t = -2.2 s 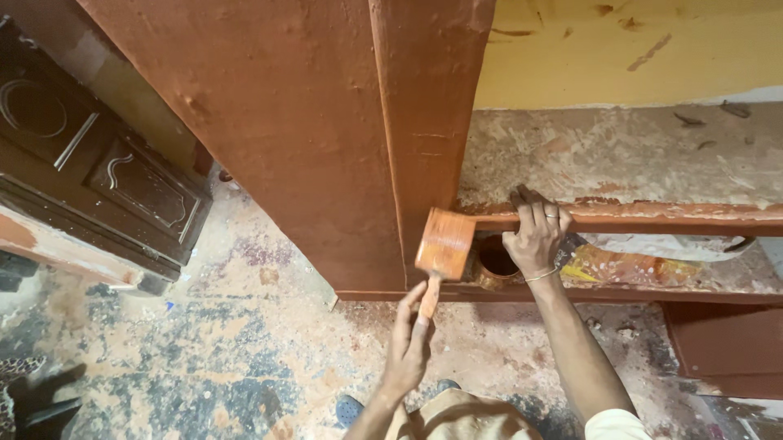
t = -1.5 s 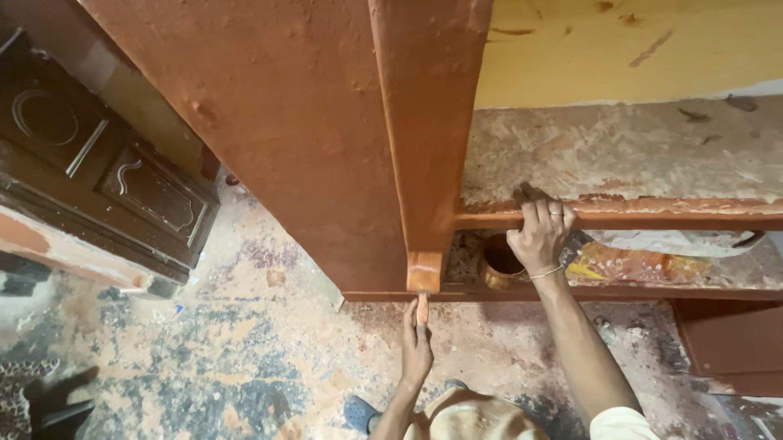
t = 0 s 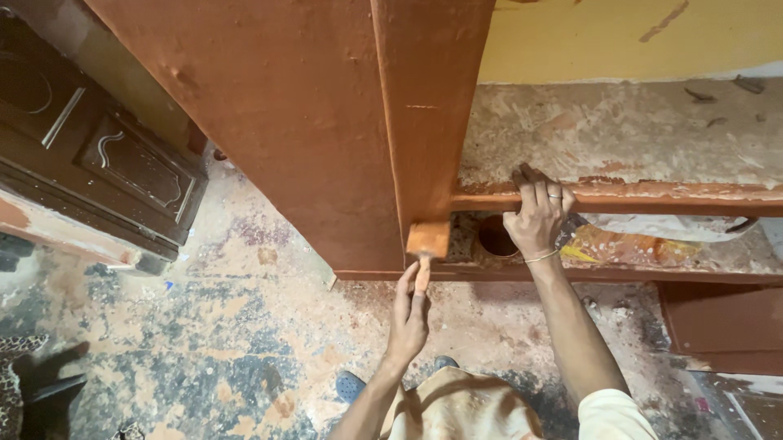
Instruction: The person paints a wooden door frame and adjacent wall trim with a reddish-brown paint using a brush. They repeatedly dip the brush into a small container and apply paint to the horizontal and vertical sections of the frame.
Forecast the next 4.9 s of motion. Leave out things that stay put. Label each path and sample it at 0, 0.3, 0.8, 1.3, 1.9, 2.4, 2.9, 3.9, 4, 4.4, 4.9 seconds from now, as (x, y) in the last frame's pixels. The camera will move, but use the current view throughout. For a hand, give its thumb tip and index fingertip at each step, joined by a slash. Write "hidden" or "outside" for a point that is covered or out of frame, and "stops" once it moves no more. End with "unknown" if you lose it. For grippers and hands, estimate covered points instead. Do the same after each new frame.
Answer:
wide paintbrush: (427, 251) (441, 212) (431, 268) (413, 201) (419, 264) (404, 219) (408, 257) (440, 244) (438, 274) (422, 264) (448, 248)
left hand: (423, 290)/(418, 267) (426, 277)/(422, 241) (427, 305)/(423, 283) (397, 271)/(393, 235) (415, 298)/(413, 280) (393, 280)/(388, 248) (405, 298)/(400, 276) (427, 290)/(425, 264) (429, 305)/(429, 284) (415, 313)/(410, 288) (444, 306)/(437, 274)
right hand: (524, 204)/(518, 175) (522, 202)/(517, 181) (526, 206)/(519, 177) (522, 205)/(516, 177) (520, 202)/(514, 173) (521, 204)/(514, 176) (520, 208)/(514, 178) (520, 206)/(514, 176) (520, 206)/(514, 176) (521, 205)/(515, 178) (498, 242)/(514, 218)

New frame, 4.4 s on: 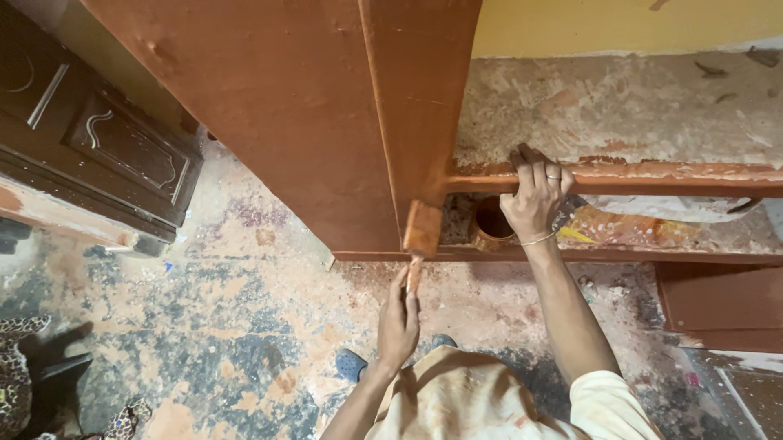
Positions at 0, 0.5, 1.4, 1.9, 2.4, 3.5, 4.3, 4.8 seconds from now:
wide paintbrush: (420, 244) (445, 228) (569, 226) (479, 220) (571, 226) (533, 218) (662, 240) (436, 223)
left hand: (412, 294)/(407, 269) (442, 287)/(435, 255) (441, 228)/(419, 185) (424, 219)/(398, 175) (433, 219)/(413, 174) (427, 218)/(399, 167) stops
right hand: (521, 184)/(516, 155) (497, 222)/(514, 197) (557, 248)/(557, 237) (496, 256)/(485, 243) (559, 250)/(555, 240) (526, 251)/(525, 239) (638, 268)/(636, 254) (460, 262)/(455, 256)

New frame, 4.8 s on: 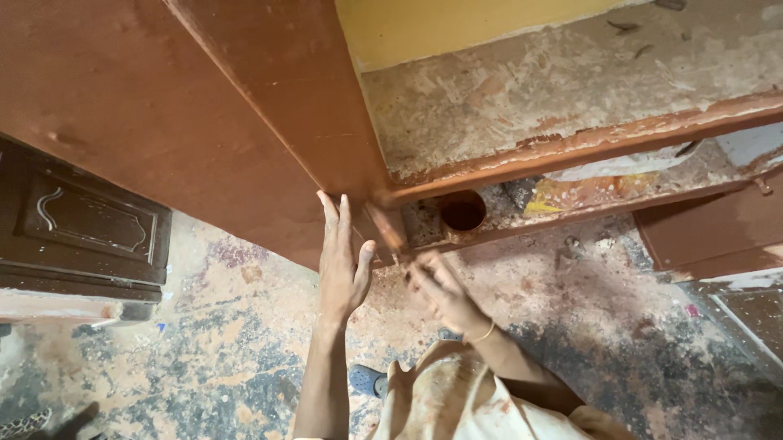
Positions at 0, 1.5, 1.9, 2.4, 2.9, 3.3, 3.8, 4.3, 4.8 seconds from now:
wide paintbrush: (391, 238) (609, 199) (565, 192) (532, 206) (463, 214) (611, 206) (453, 222) (597, 195) (541, 198)
right hand: (424, 271)/(417, 266) (611, 238)/(610, 221) (562, 231)/(558, 219) (521, 242)/(518, 228) (479, 251)/(468, 241) (599, 239)/(594, 229) (472, 255)/(464, 248) (591, 230)/(587, 224) (547, 236)/(540, 227)

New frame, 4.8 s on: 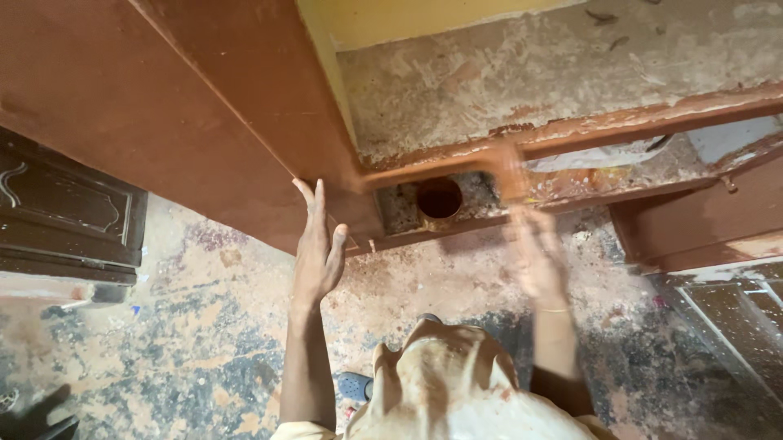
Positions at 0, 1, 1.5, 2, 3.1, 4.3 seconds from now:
wide paintbrush: (514, 187) (521, 186) (445, 207) (577, 194) (597, 192) (542, 180)
left hand: (345, 222)/(316, 180) (345, 220)/(315, 179) (345, 219)/(318, 178) (354, 220)/(323, 179) (360, 225)/(330, 182) (362, 223)/(330, 180)
right hand: (518, 224)/(513, 215) (515, 229)/(521, 216) (444, 247)/(448, 228) (557, 228)/(566, 214) (561, 220)/(566, 215) (527, 217)/(534, 213)

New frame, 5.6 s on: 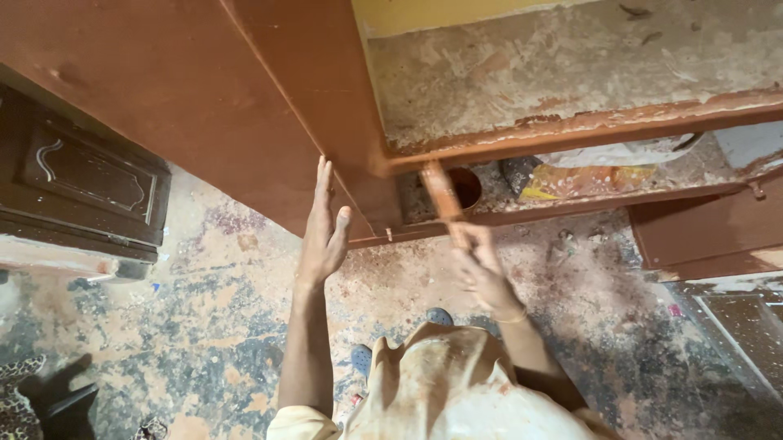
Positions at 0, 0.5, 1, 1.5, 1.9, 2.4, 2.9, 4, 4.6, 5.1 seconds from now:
wide paintbrush: (447, 204) (398, 198) (381, 205) (364, 213) (345, 180) (364, 237) (354, 144) (338, 98) (356, 200) (354, 178)
left hand: (351, 203)/(326, 161) (315, 216)/(298, 175) (280, 210)/(273, 174) (282, 216)/(287, 183) (271, 213)/(277, 181) (287, 208)/(290, 179) (282, 209)/(285, 176) (304, 204)/(308, 171) (301, 206)/(305, 174) (296, 207)/(301, 176)
right hand: (457, 249)/(457, 227) (392, 240)/(398, 218) (388, 247)/(389, 228) (361, 256)/(367, 233) (354, 247)/(352, 227) (368, 265)/(369, 248) (365, 217)/(363, 191) (356, 174)/(351, 146) (372, 242)/(365, 222) (366, 230)/(364, 212)

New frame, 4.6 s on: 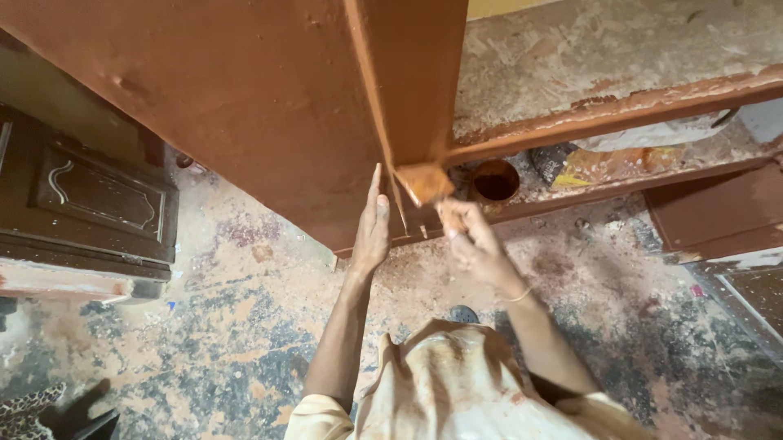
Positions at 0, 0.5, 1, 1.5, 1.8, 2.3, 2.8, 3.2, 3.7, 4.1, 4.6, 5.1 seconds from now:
wide paintbrush: (431, 188) (428, 167) (446, 197) (455, 198) (623, 157) (486, 189) (672, 150) (579, 164) (660, 148) (657, 156) (540, 179) (625, 162)
left hand: (383, 194)/(377, 164) (378, 195)/(372, 166) (380, 196)/(372, 167) (396, 191)/(385, 164) (399, 193)/(385, 164) (400, 189)/(386, 160) (401, 187)/(381, 158) (403, 187)/(381, 159) (402, 187)/(381, 161) (408, 187)/(383, 163) (401, 190)/(379, 164) (402, 192)/(380, 168)
right hand: (447, 230)/(441, 210) (440, 218)/(439, 200) (461, 236)/(456, 215) (487, 231)/(482, 215) (627, 199)/(624, 185) (515, 228)/(507, 212) (673, 189)/(674, 177) (576, 201)/(572, 192) (666, 187)/(664, 178) (627, 198)/(646, 179) (559, 221)/(553, 204) (595, 206)/(608, 192)

